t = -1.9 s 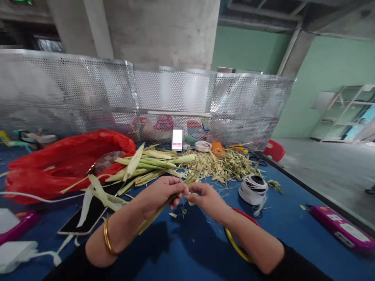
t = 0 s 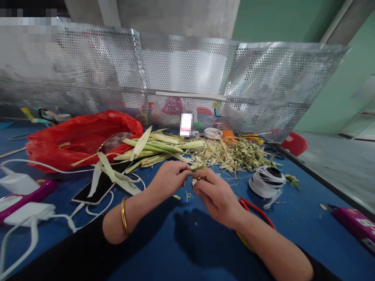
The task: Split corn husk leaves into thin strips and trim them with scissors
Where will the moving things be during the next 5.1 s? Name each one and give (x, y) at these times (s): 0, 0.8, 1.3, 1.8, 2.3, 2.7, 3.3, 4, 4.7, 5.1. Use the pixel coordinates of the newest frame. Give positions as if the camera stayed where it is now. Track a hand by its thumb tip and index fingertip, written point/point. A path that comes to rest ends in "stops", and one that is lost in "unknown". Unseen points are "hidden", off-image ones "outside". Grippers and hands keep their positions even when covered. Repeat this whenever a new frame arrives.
bundle of green corn husk strips: (179, 176) (197, 187) (175, 176) (178, 177) (179, 179) (173, 181) (164, 182) (165, 182) (168, 183) (170, 186)
thin white tie string: hidden hidden hidden hidden hidden (209, 183) hidden hidden hidden (201, 190)
left hand: (191, 173)/(192, 181) (203, 191)/(204, 197) (194, 168)/(193, 171) (194, 171)/(193, 175) (193, 173)/(194, 178) (198, 191)/(199, 197) (191, 177)/(192, 181) (191, 172)/(192, 176) (191, 174)/(192, 180) (194, 198)/(198, 208)
right hand: (199, 190)/(196, 197) (206, 177)/(208, 180) (197, 186)/(200, 193) (196, 195)/(199, 206) (192, 206)/(195, 217) (214, 169)/(217, 178) (195, 200)/(196, 210) (199, 182)/(202, 193) (201, 178)/(201, 187) (200, 183)/(204, 192)

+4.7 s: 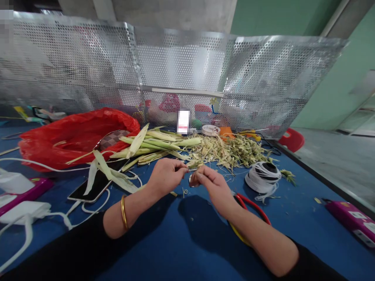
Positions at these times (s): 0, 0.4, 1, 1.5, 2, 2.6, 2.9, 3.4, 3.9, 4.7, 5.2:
bundle of green corn husk strips: (164, 180) (166, 183) (175, 175) (158, 192) (170, 241) (171, 238) (169, 232) (167, 220) (173, 219) (172, 221) (171, 222)
thin white tie string: hidden (197, 186) (194, 170) (190, 182) (185, 193) (182, 197) (181, 196) (183, 190) (184, 193) (183, 194) (183, 189)
left hand: (187, 170)/(188, 177) (190, 194)/(194, 204) (192, 171)/(192, 177) (186, 180)/(189, 186) (183, 203)/(187, 206) (181, 200)/(175, 207) (180, 200)/(179, 205) (182, 190)/(178, 194) (187, 198)/(180, 197) (186, 198)/(180, 199) (183, 195)/(178, 198)
right hand: (196, 175)/(197, 184) (195, 179)/(199, 188) (202, 170)/(203, 173) (194, 178)/(192, 186) (192, 193)/(193, 201) (190, 196)/(194, 204) (190, 192)/(192, 201) (188, 186)/(191, 193) (181, 191)/(187, 198) (184, 191)/(188, 199) (185, 190)/(190, 197)

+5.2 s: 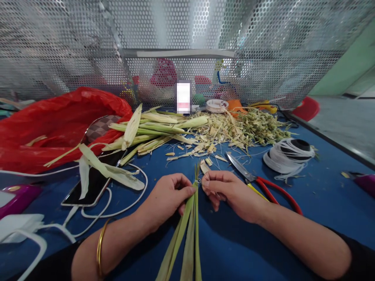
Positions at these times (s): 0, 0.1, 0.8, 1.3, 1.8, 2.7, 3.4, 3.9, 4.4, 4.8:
bundle of green corn husk strips: (189, 221) (189, 221) (188, 224) (189, 222) (190, 228) (189, 230) (191, 231) (189, 235) stops
thin white tie string: (198, 183) (198, 183) (203, 184) (197, 187) (199, 190) (196, 193) (197, 190) (196, 190) (198, 195) (197, 187)
left hand: (198, 188)/(193, 192) (197, 188)/(192, 192) (195, 193)/(191, 197) (196, 191)/(192, 195) (190, 190)/(191, 185) (193, 189)/(194, 193) (199, 190)/(196, 195) (196, 192)/(198, 192) (194, 193)/(197, 197) (198, 189)/(196, 194)
right hand: (202, 184)/(208, 191) (200, 183)/(206, 188) (204, 191)/(207, 193) (198, 187)/(203, 190) (201, 196)/(207, 200) (212, 192)/(217, 206) (209, 197)/(208, 209) (200, 187)/(204, 201) (200, 182)/(198, 194) (201, 180)/(194, 175)

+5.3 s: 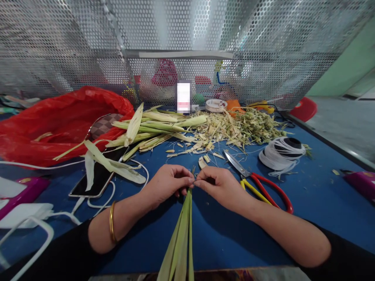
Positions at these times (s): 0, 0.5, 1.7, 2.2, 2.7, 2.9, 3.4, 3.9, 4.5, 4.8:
bundle of green corn husk strips: (185, 221) (185, 222) (168, 220) (169, 214) (167, 221) (171, 223) (171, 225) (172, 223) (172, 228) (172, 228)
left hand: (195, 181)/(194, 183) (197, 186)/(195, 185) (193, 178)/(193, 181) (185, 170)/(183, 174) (193, 170)/(187, 174) (192, 170)/(187, 174) (191, 172)/(188, 176) (191, 171)/(187, 175) (191, 177)/(190, 181) (190, 178)/(189, 182)
right hand: (196, 183)/(200, 189) (201, 179)/(195, 171) (200, 180)/(196, 171) (209, 188)/(200, 182) (202, 184)/(198, 189) (198, 182)/(198, 189) (198, 180)/(203, 187) (198, 183)/(200, 189) (198, 184)/(201, 192) (198, 185)/(202, 193)

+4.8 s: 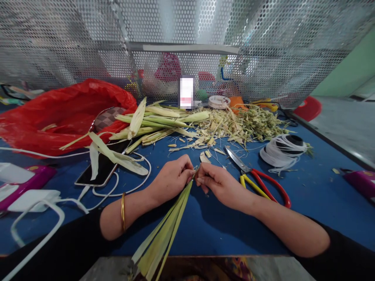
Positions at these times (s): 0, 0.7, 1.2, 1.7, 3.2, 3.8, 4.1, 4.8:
bundle of green corn husk strips: (173, 216) (172, 221) (173, 220) (172, 221) (169, 217) (169, 211) (170, 209) (169, 203)
thin white tie string: (195, 174) (195, 176) (197, 174) (196, 176) (197, 182) (197, 181) (197, 175) (194, 169)
left hand: (192, 171)/(191, 175) (196, 177)/(195, 182) (199, 180)/(196, 186) (197, 173)/(196, 179) (192, 172)/(190, 173) (193, 170)/(194, 174) (193, 169)/(194, 174) (189, 164)/(188, 169)
right hand: (199, 177)/(202, 185) (200, 170)/(200, 178) (198, 170)/(199, 175) (199, 173)/(203, 178) (198, 175)/(194, 172) (198, 176)/(195, 175) (198, 172)/(197, 171) (205, 168)/(211, 177)

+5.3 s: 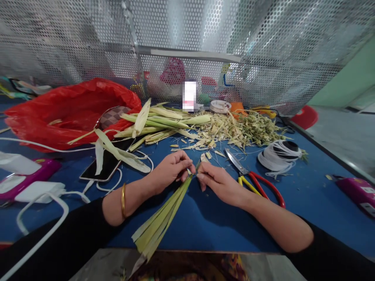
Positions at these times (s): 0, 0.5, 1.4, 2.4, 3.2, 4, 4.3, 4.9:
bundle of green corn husk strips: (171, 205) (169, 205) (187, 192) (183, 138) (184, 138) (188, 140) (187, 138) (186, 151)
scissors with red and yellow handles: (247, 176) (247, 176) (247, 176) (241, 174) (244, 184) (217, 182) (215, 177) (241, 168)
left hand: (194, 159)/(192, 167) (193, 165)/(189, 172) (224, 167)/(218, 168) (207, 137)/(196, 145) (204, 134)/(196, 142) (200, 140)/(198, 145) (200, 140)/(198, 145) (206, 115)/(204, 123)
right hand: (198, 174)/(203, 183) (198, 176)/(204, 183) (216, 152)/(216, 161) (249, 182)/(247, 174) (280, 205)/(241, 182) (256, 174)/(212, 180) (245, 171)/(207, 175) (249, 178)/(247, 166)

